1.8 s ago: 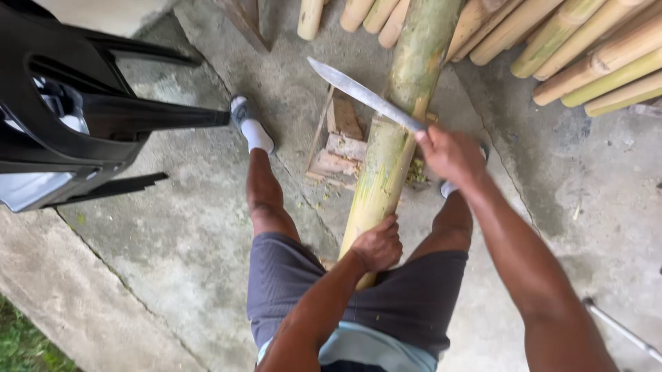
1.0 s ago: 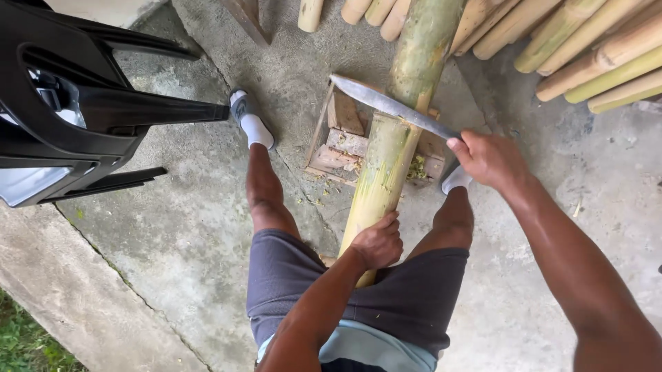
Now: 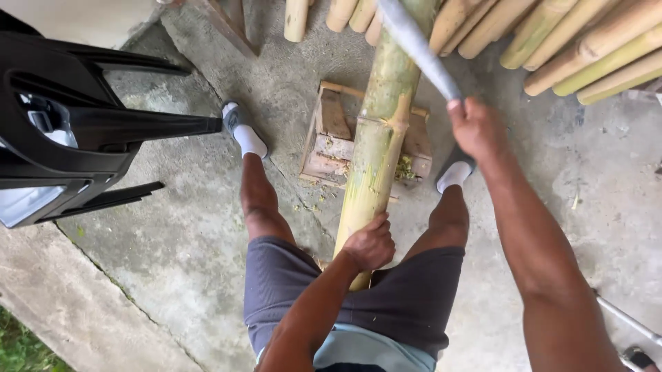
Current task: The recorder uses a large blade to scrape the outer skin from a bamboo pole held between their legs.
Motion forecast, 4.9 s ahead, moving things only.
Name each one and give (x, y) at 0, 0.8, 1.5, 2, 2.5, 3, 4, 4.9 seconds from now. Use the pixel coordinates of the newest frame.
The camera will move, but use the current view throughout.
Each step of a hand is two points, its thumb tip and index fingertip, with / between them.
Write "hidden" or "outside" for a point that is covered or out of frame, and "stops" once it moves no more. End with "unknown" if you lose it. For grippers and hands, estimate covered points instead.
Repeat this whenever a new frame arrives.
large steel machete: (426, 60) (392, 68) (363, 94) (390, 61) (360, 123) (369, 83) (381, 74) (374, 79)
right hand: (452, 101)/(460, 121) (426, 99)/(441, 109) (405, 122)/(422, 137) (420, 99)/(433, 113) (404, 140)/(423, 152) (403, 121)/(416, 138) (415, 118)/(430, 136) (408, 107)/(425, 122)

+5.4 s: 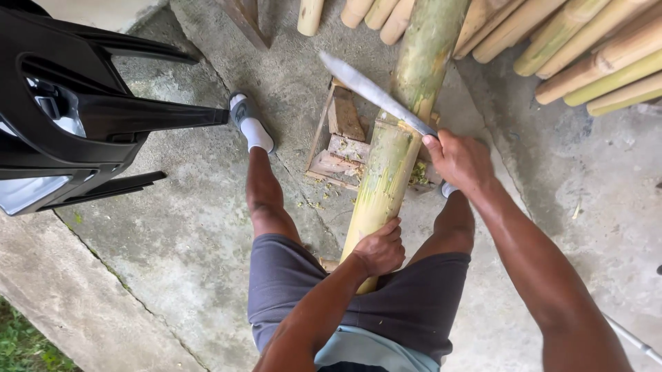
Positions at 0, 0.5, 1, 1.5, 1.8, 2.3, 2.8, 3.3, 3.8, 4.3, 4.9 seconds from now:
large steel machete: (391, 105) (437, 58) (382, 118) (391, 104) (386, 108) (400, 82) (394, 92) (357, 136) (401, 103) (401, 100) (399, 122)
thick green bamboo pole, partly scraped: (394, 145) (393, 149) (390, 148) (391, 146) (391, 146) (390, 148) (389, 144) (384, 145) (385, 158) stops
left hand: (399, 255)/(391, 251) (399, 256)/(391, 251) (399, 255)/(389, 251) (401, 256)/(392, 252) (401, 256)/(393, 250) (400, 254)/(392, 250) (399, 256)/(392, 251) (397, 251)/(388, 246) (404, 109)/(393, 92) (391, 95)/(356, 92) (388, 115)/(358, 112)
right hand: (425, 138)/(441, 145) (455, 99)/(464, 118) (426, 142)/(444, 155) (423, 137)/(437, 149) (418, 141)/(433, 153) (432, 118)/(443, 138) (426, 128)/(438, 143) (400, 165)/(417, 175) (426, 123)/(435, 124) (426, 114)/(442, 121) (423, 133)/(440, 138)

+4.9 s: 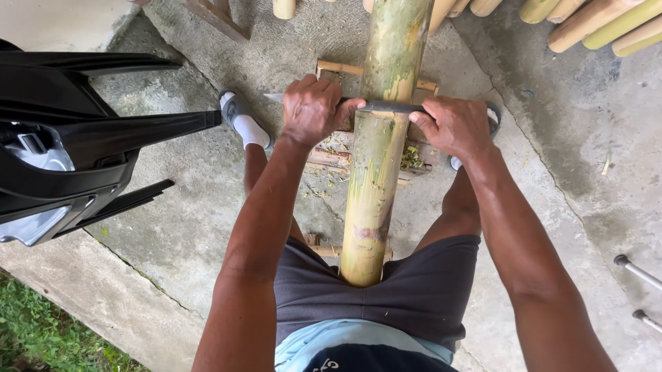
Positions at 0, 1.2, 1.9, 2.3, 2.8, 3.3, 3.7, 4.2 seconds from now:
large steel machete: (381, 106) (391, 69) (392, 60) (378, 191) (372, 219) (381, 169) (389, 122) (379, 208)
left hand: (366, 101)/(333, 103) (379, 66)/(341, 67) (383, 62)/(343, 60) (362, 193)/(332, 193) (329, 214)/(320, 213) (336, 160)/(323, 162) (347, 106)/(326, 114) (341, 191)/(330, 200)
right hand: (410, 113)/(431, 116) (420, 74)/(448, 88) (419, 67)/(449, 81) (399, 196)/(417, 203) (420, 226)/(432, 223) (428, 169)/(442, 175) (436, 122)/(457, 130) (428, 202)/(439, 213)

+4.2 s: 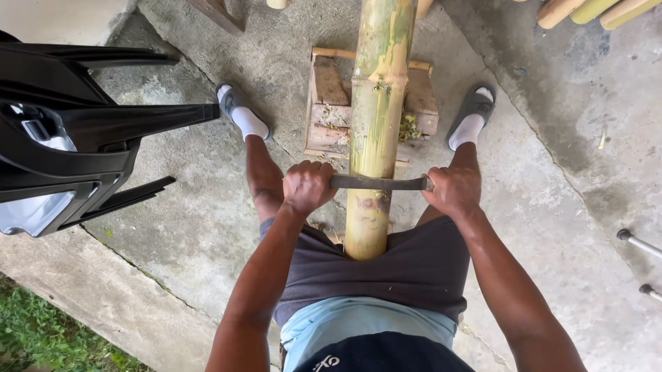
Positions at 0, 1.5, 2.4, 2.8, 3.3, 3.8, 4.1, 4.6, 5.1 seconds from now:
large steel machete: (376, 184) (385, 105) (383, 128) (379, 122) (377, 141) (380, 108) (377, 104) (387, 115) (383, 155)
left hand: (337, 167)/(326, 178) (336, 81)/(327, 95) (332, 118)/(324, 126) (339, 100)/(318, 121) (325, 121)/(319, 136) (331, 84)/(320, 103) (330, 79)/(317, 100) (342, 90)/(326, 106) (330, 139)/(325, 151)
right hand: (425, 177)/(436, 187) (435, 113)/(446, 113) (436, 136)/(447, 134) (434, 119)/(446, 128) (431, 147)/(442, 144) (433, 113)/(447, 115) (430, 111)/(444, 112) (437, 120)/(450, 120) (437, 155)/(443, 155)

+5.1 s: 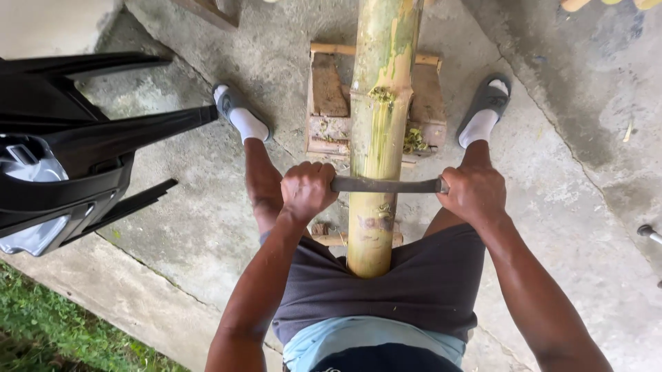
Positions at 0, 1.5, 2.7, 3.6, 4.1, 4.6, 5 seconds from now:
large steel machete: (385, 186) (389, 136) (386, 140) (384, 117) (384, 177) (384, 142) (384, 169)
left hand: (327, 171)/(323, 183) (328, 124)/(324, 136) (330, 118)/(318, 138) (329, 104)/(320, 111) (332, 158)/(319, 178) (322, 123)/(315, 144) (331, 147)/(320, 166)
right hand: (443, 182)/(449, 184) (442, 143)/(455, 140) (447, 142)/(457, 141) (448, 111)/(467, 120) (445, 172)/(454, 174) (442, 146)/(455, 145) (438, 170)/(451, 173)

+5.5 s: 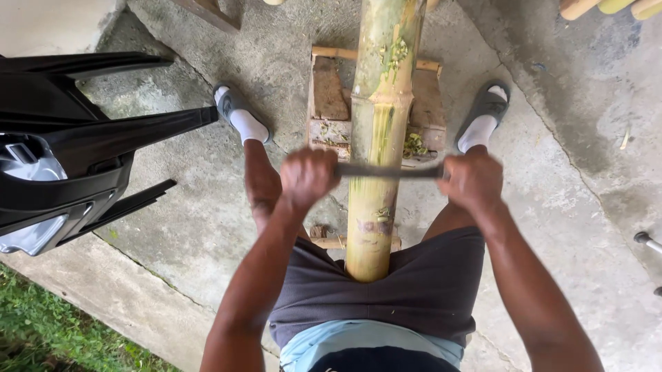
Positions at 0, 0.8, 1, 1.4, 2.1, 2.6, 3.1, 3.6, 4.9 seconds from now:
large steel machete: (387, 172) (391, 123) (397, 82) (388, 86) (388, 111) (389, 124) (390, 113) (390, 197) (399, 119)
left hand: (333, 152)/(323, 171) (352, 104)/(325, 117) (336, 71)/(327, 77) (352, 97)/(326, 84) (373, 109)/(335, 111) (370, 124)/(337, 122) (367, 116)/(334, 111) (367, 199)/(339, 199) (382, 125)/(353, 115)
right hand: (441, 175)/(449, 174) (447, 126)/(459, 135) (454, 84)/(466, 86) (408, 95)/(431, 103) (413, 123)/(434, 133) (410, 132)/(435, 139) (409, 121)/(440, 130) (408, 198)/(432, 203) (422, 128)/(448, 137)

